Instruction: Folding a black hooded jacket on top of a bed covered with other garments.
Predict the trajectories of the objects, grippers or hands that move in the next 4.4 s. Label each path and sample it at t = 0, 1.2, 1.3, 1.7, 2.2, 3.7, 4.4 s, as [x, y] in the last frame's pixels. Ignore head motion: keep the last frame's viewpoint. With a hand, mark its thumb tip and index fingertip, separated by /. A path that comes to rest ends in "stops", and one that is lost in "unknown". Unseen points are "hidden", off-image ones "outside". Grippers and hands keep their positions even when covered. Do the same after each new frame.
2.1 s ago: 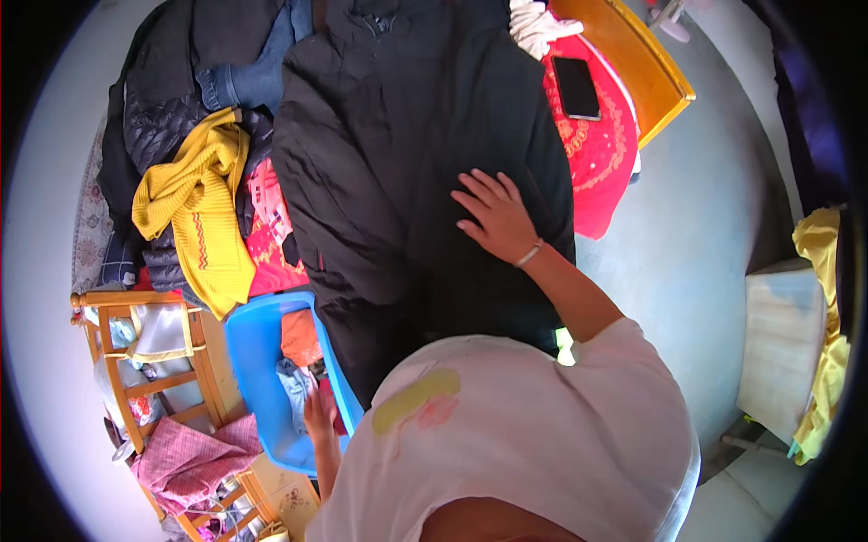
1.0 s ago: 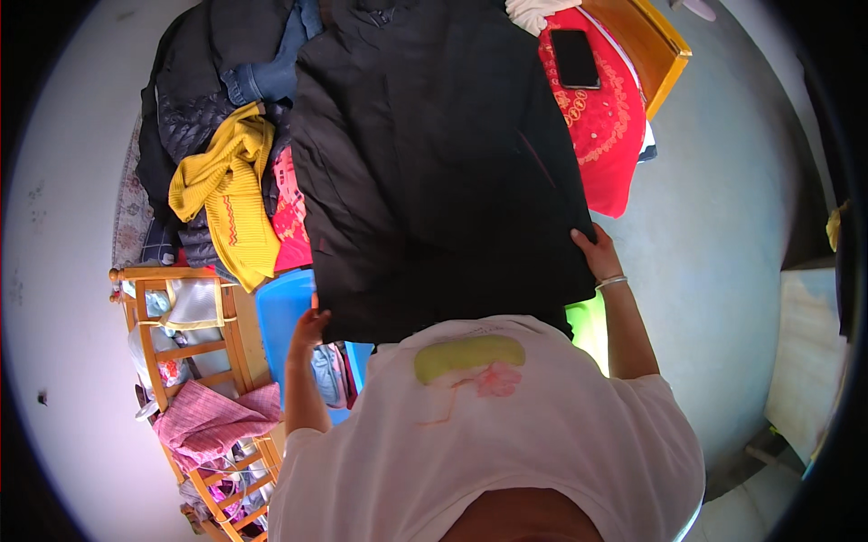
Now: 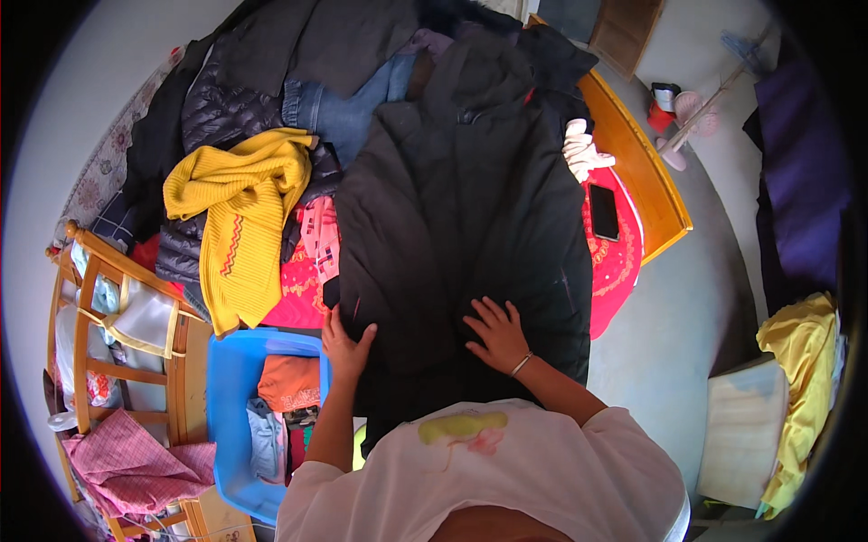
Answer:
black hooded jacket: [461, 244] [474, 270] [474, 270] [470, 256] [470, 256] [464, 224] [467, 218]
left hand: [374, 327]/[340, 306] [355, 405]/[354, 397] [356, 410]/[355, 403] [321, 350]/[318, 337] [434, 250]/[419, 222] [445, 247]/[433, 220] [446, 245]/[433, 220]
right hand: [472, 343]/[471, 318] [575, 369]/[572, 369] [574, 373]/[571, 373] [590, 332]/[607, 314] [512, 263]/[518, 235] [522, 102]/[543, 106] [513, 145]/[514, 139]

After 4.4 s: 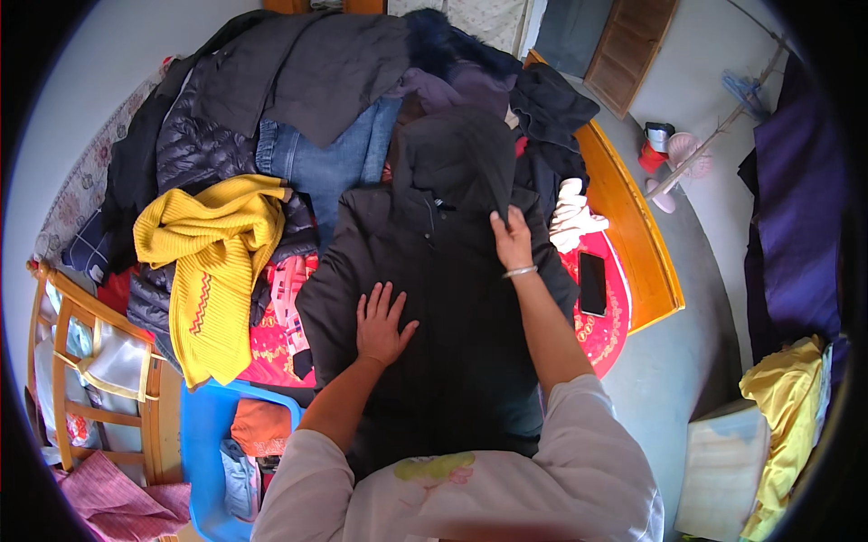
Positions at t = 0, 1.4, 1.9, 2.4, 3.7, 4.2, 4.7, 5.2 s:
black hooded jacket: [437, 301] [445, 339] [439, 341] [451, 340] [429, 352] [436, 345] [440, 340] [446, 346]
left hand: [415, 322]/[402, 294] [413, 236]/[414, 236] [372, 226]/[393, 228] [398, 229]/[412, 226] [380, 209]/[375, 196] [407, 220]/[396, 230] [393, 236]/[399, 246] [393, 267]/[394, 287]
right hand: [494, 215]/[496, 207] [474, 193]/[475, 193] [488, 186]/[483, 192] [518, 227]/[510, 228] [474, 251]/[467, 245] [493, 252]/[471, 255] [496, 241]/[486, 245] [505, 261]/[491, 258]

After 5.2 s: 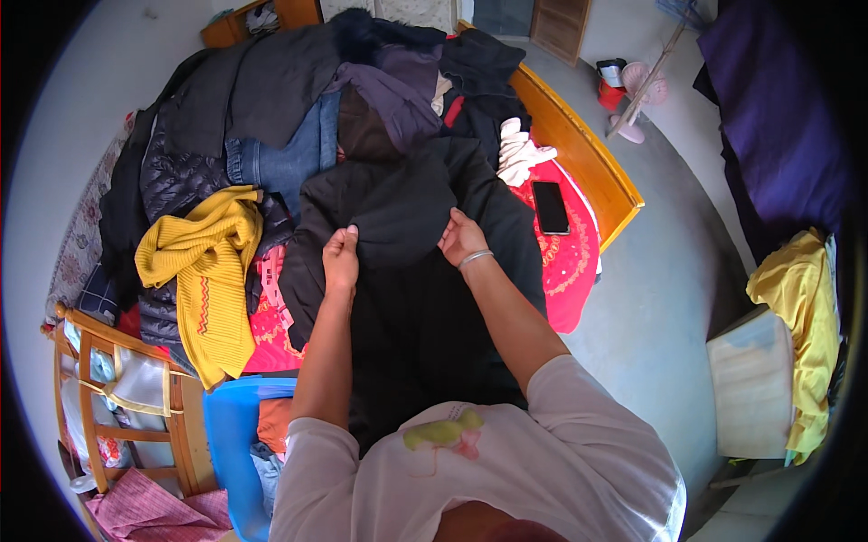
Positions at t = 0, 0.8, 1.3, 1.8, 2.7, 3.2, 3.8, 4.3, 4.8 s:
left hand: [352, 225]/[356, 242] [337, 252]/[346, 258] [347, 286]/[347, 282] [349, 282]/[376, 270] [347, 264]/[377, 240] [380, 268]/[409, 254] [389, 261]/[409, 242] [392, 285]/[409, 271] [373, 301]/[395, 292]
right hand: [453, 200]/[441, 202] [480, 248]/[452, 244] [513, 250]/[490, 240] [518, 253]/[480, 251] [489, 270]/[469, 261] [443, 270]/[435, 256] [498, 218]/[461, 201] unknown

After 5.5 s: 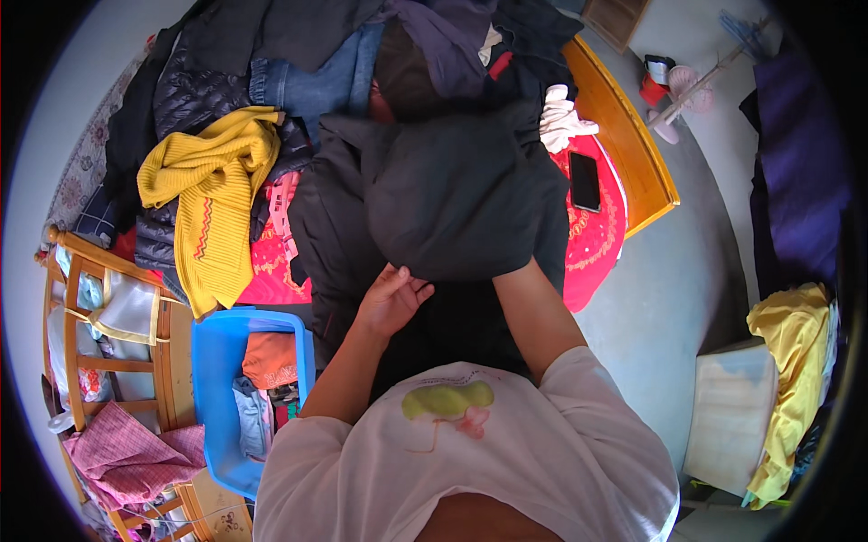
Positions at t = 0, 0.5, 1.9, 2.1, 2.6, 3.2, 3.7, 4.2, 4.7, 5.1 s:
left hand: [396, 263]/[406, 260] [361, 258]/[352, 251] [359, 207]/[359, 198] [379, 207]/[372, 210] [383, 173]/[372, 184] [378, 208]/[369, 214] [382, 229]/[379, 218] [360, 238]/[372, 241] [360, 237]/[371, 240] [404, 253]/[379, 251]

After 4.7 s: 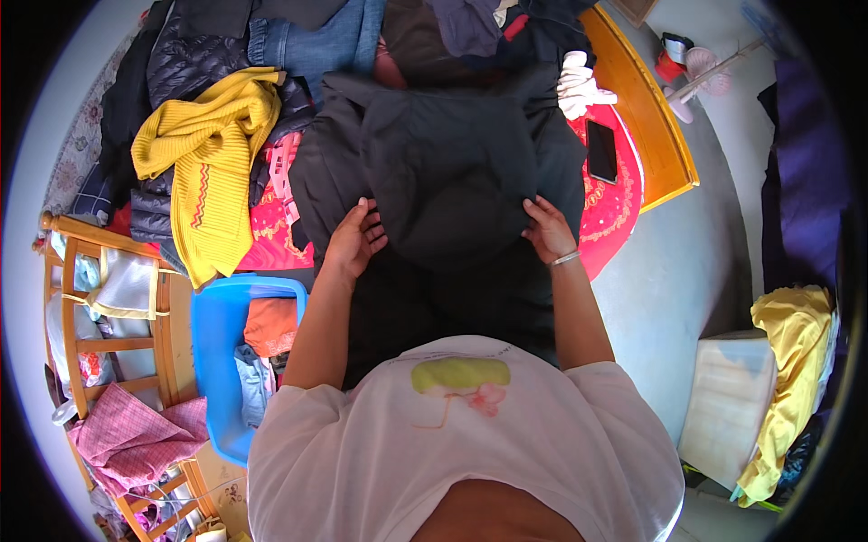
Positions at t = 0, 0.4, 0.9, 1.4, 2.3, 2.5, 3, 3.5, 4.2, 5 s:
black hooded jacket: [442, 217] [443, 220] [444, 221] [449, 216] [451, 187] [456, 179] [444, 178] [437, 153] [437, 157] [440, 183]
left hand: [365, 199]/[376, 202] [412, 216]/[385, 214] [398, 202]/[407, 202] [401, 123]/[364, 87] outside [465, 45]/[463, 38] [436, 17]/[391, 29] outside [299, 154]/[297, 156] [342, 210]/[327, 193]
right hand: [526, 200]/[520, 193] [515, 213]/[523, 220] [540, 191]/[522, 187] [537, 137]/[503, 117] [527, 47]/[489, 29] [556, 1]/outside [473, 39]/[502, 56] outside [566, 138]/[575, 131] [540, 196]/[559, 183]

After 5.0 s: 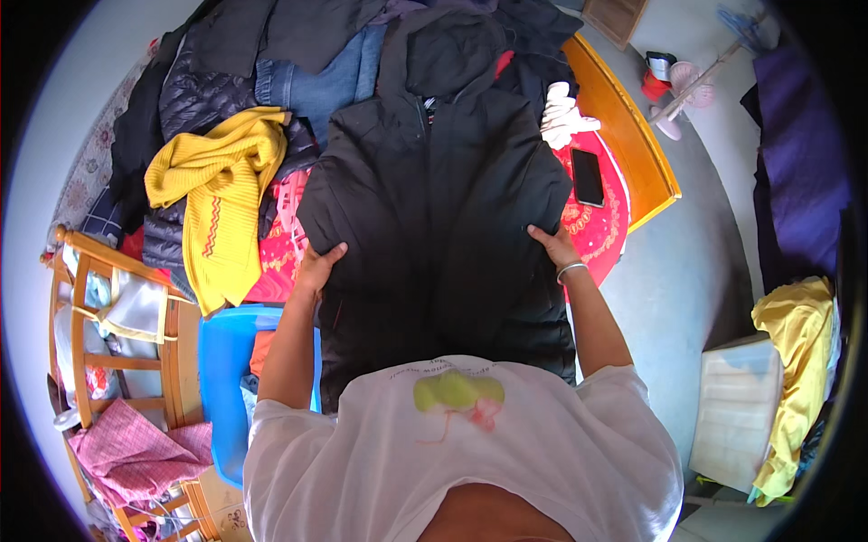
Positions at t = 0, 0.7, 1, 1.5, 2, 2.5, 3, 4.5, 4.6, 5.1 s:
black hooded jacket: [437, 217] [445, 256] [453, 257] [453, 257] [453, 257] [443, 245] [444, 245] [438, 236] [437, 235] [438, 227]
left hand: [346, 243]/[332, 227] [309, 318]/[281, 299] [401, 233]/[388, 202] [437, 268]/[436, 239] [437, 283]/[438, 259] [380, 178]/[367, 177] [430, 176]/[427, 170] [460, 213]/[459, 183] stops
right hand: [530, 224]/[548, 211] [569, 303]/[582, 273] [533, 206]/[545, 176] [447, 249]/[463, 214] [432, 237]/[438, 202] unknown

